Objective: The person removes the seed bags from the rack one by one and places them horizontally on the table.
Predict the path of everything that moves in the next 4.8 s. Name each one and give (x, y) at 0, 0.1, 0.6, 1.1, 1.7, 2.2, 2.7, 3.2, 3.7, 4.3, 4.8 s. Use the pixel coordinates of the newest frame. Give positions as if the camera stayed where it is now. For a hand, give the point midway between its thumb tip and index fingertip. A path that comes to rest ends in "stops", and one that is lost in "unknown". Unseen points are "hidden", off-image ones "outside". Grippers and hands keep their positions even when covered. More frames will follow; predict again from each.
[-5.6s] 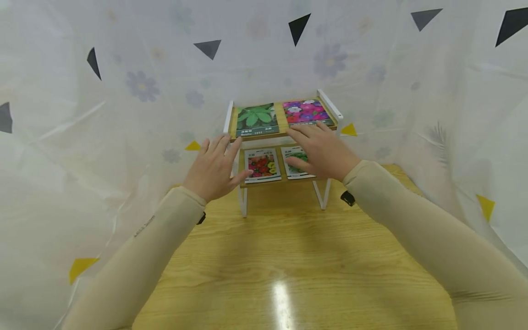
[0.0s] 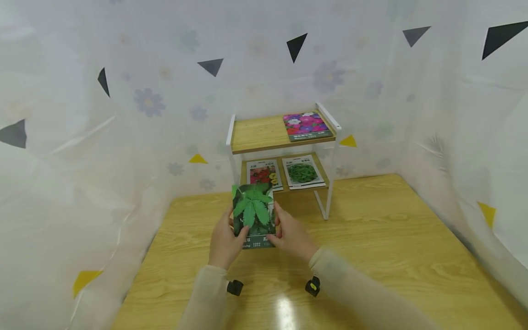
dark green seed bag with leaf picture: (253, 215) (252, 224) (245, 249) (239, 257) (235, 260) stops
left hand: (243, 216) (241, 223) (235, 248) (230, 257) (227, 263) (227, 264) (228, 267) (229, 266) (229, 266) (228, 263) (228, 245)
right hand: (272, 219) (270, 226) (260, 247) (253, 254) (247, 261) (247, 261) (247, 260) (247, 261) (246, 260) (250, 259) (274, 251)

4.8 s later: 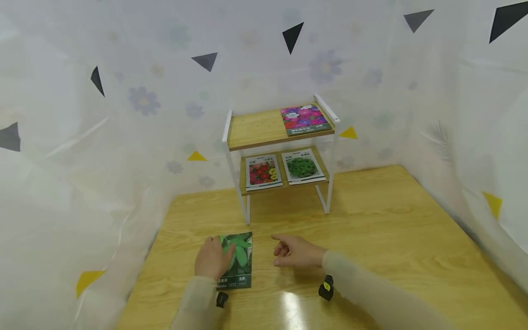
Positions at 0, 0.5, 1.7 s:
left hand: (228, 243) (239, 222) (289, 146)
right hand: (275, 248) (309, 217) (331, 144)

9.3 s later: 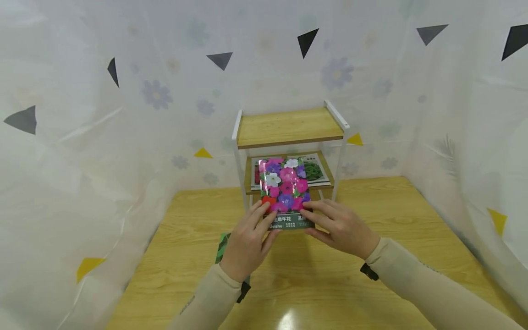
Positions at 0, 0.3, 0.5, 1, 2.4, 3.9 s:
seed bag with pink and purple flowers: (285, 192) (284, 198) (283, 203) (280, 213) (281, 248) (280, 253)
left hand: (281, 222) (280, 227) (279, 231) (275, 240) (277, 267) (272, 277)
right hand: (305, 223) (303, 228) (302, 231) (298, 241) (295, 270) (293, 273)

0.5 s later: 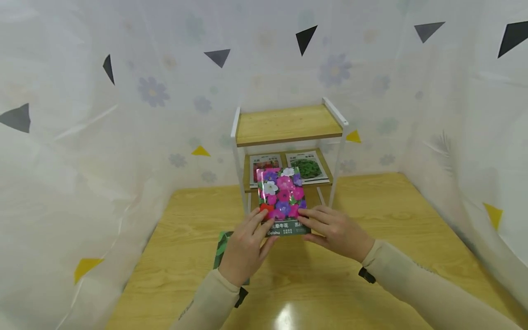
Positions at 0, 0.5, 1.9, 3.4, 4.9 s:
seed bag with pink and purple flowers: (283, 201) (280, 211) (280, 246) (279, 251) (280, 250)
left hand: (279, 229) (275, 238) (277, 265) (272, 275) (271, 273)
right hand: (302, 229) (298, 239) (295, 268) stops

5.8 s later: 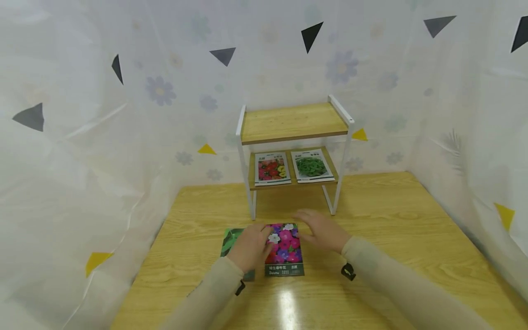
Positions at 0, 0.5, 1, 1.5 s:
left hand: (276, 237) (276, 210) (278, 189) (275, 180)
right hand: (295, 226) (293, 205) (287, 185) (281, 179)

